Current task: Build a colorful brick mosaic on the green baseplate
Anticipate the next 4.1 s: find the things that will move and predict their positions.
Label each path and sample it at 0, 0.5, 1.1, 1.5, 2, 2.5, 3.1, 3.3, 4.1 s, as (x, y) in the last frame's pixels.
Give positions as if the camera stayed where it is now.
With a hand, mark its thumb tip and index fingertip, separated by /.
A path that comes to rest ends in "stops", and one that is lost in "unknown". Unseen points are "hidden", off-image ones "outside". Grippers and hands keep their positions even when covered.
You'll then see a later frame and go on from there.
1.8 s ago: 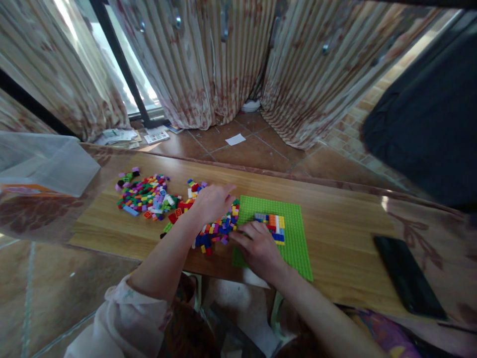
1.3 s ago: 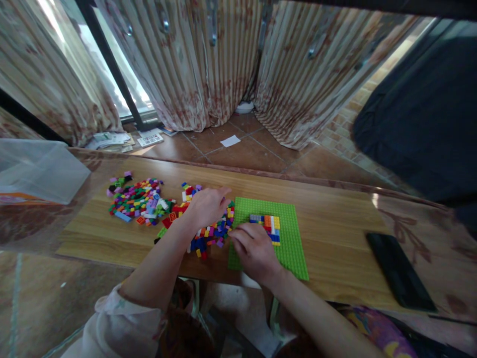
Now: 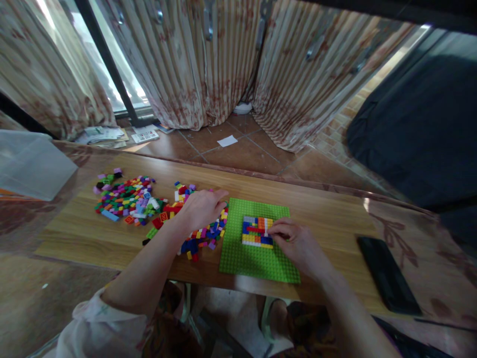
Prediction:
left hand: (224, 203)/(226, 195) (224, 204)/(226, 196) (224, 204)/(226, 196) (224, 204)/(226, 197) (224, 204)/(226, 197) (224, 205)/(226, 198) (229, 209)/(232, 201) (245, 219)/(248, 211) (260, 232)/(262, 230)
right hand: (274, 233)/(265, 237) (272, 232)/(266, 229) (269, 234)/(270, 227) (270, 237)/(271, 227) (271, 236)/(268, 237) (270, 231)/(268, 233) stops

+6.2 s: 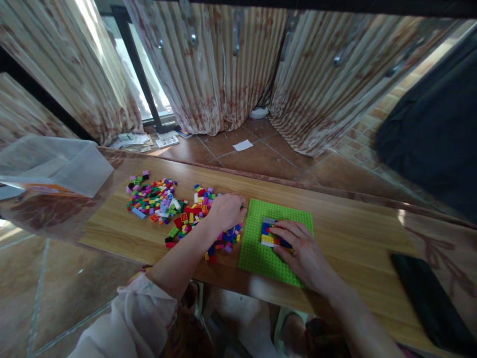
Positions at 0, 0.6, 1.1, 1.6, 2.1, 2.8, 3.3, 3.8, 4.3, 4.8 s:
small green brick: hidden (246, 201) (289, 226) (304, 235) (294, 236) (300, 231) (292, 234) (291, 235) stops
left hand: (244, 209)/(242, 210) (252, 202)/(254, 203) (292, 229)/(290, 223) (275, 215)/(273, 213) (273, 217)/(273, 215) (271, 216)/(272, 216) (269, 218)/(271, 218) (268, 217)/(271, 217) (257, 203)/(259, 202) (254, 201)/(259, 201)
right hand: (277, 244)/(268, 232) (286, 233)/(282, 223) (286, 232)/(284, 225) (306, 241)/(302, 235) (295, 242)/(289, 237) (301, 232)/(296, 233) (293, 233)/(293, 237) (292, 233)/(293, 237) (280, 245)/(275, 246) (243, 251)/(233, 243)

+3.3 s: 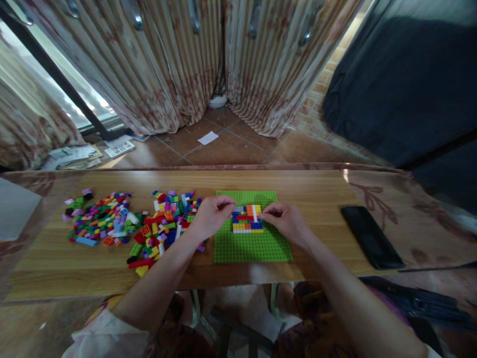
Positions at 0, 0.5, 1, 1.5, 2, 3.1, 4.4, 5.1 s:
left hand: (234, 208)/(237, 208) (233, 207)/(237, 206) (219, 196)/(222, 195) (215, 195)/(221, 194) (216, 196)/(221, 194) (219, 198)/(223, 198) (220, 200)/(225, 200) (221, 200)/(226, 202)
right hand: (260, 215)/(261, 219) (259, 216)/(261, 219) (246, 232)/(242, 234) (214, 247)/(203, 243) (211, 247)/(202, 244) (247, 222)/(245, 221) (259, 220)/(252, 218) (261, 218)/(255, 211)

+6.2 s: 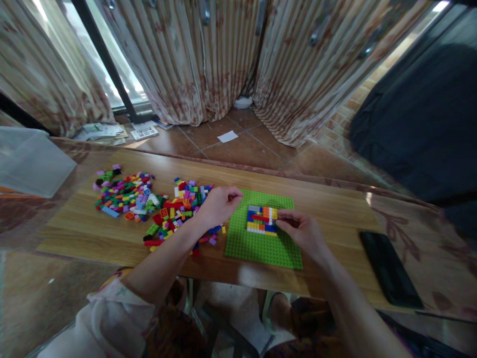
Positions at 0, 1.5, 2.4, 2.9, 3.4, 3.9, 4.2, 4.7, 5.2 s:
small yellow brick: (224, 230) (224, 230) (222, 228) (265, 209) (262, 202) (275, 206) (275, 212) hidden hidden
left hand: (239, 198)/(244, 201) (237, 196)/(242, 199) (234, 193)/(239, 195) (238, 199)/(243, 201) (246, 205)/(254, 194) (248, 209)/(255, 200) (252, 213)/(259, 203) (252, 213)/(262, 201) (255, 212)/(263, 203)
right hand: (275, 221)/(276, 215) (285, 209)/(283, 208) (221, 245)/(215, 235) (268, 210)/(262, 209) (265, 205)/(259, 200) (278, 209)/(274, 205) (278, 215)/(273, 212) (263, 215)/(253, 212) (265, 214)/(257, 215)

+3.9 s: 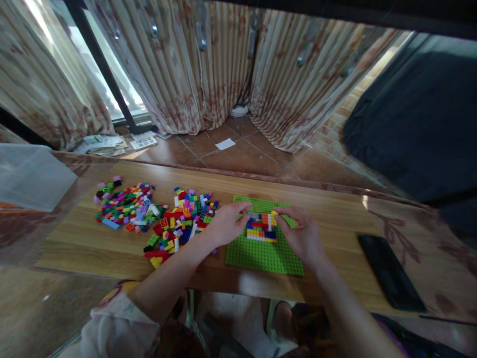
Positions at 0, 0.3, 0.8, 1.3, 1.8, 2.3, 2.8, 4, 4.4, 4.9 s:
left hand: (248, 217)/(254, 207) (251, 220)/(259, 210) (252, 220)/(261, 208) (254, 218)/(262, 210) (257, 220)/(265, 212) (258, 220)/(268, 213) (257, 223)/(267, 212) (216, 203)/(225, 199) (222, 212)/(226, 212) (215, 218)/(221, 217)
right hand: (277, 216)/(273, 211) (277, 222)/(273, 219) (262, 222)/(253, 219) (265, 220)/(256, 222) (269, 222)/(260, 221) (271, 222)/(263, 219) (272, 225)/(260, 224) (279, 223)/(269, 220) stops

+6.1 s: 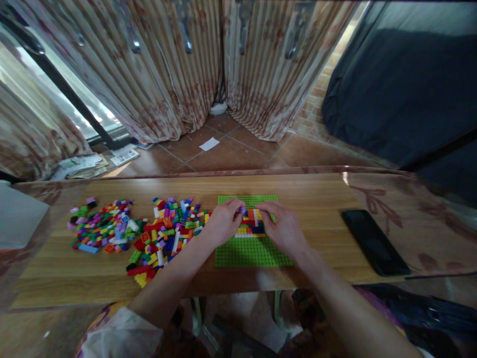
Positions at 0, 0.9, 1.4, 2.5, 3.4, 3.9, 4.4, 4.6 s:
small purple brick: hidden hidden hidden hidden hidden hidden (231, 204) (241, 210)
left hand: (240, 213)/(246, 210) (241, 215)/(252, 208) (242, 215)/(248, 201) (191, 209)/(199, 207) (196, 202)/(198, 205) (198, 204)/(201, 204) (232, 204)/(231, 196) (241, 210)/(242, 201)
right hand: (262, 211)/(253, 211) (259, 216)/(247, 214) (258, 220)/(246, 220) (257, 216)/(250, 215) (258, 215)/(250, 214) (261, 213)/(252, 212) (247, 215)/(243, 209) (245, 215)/(240, 210)

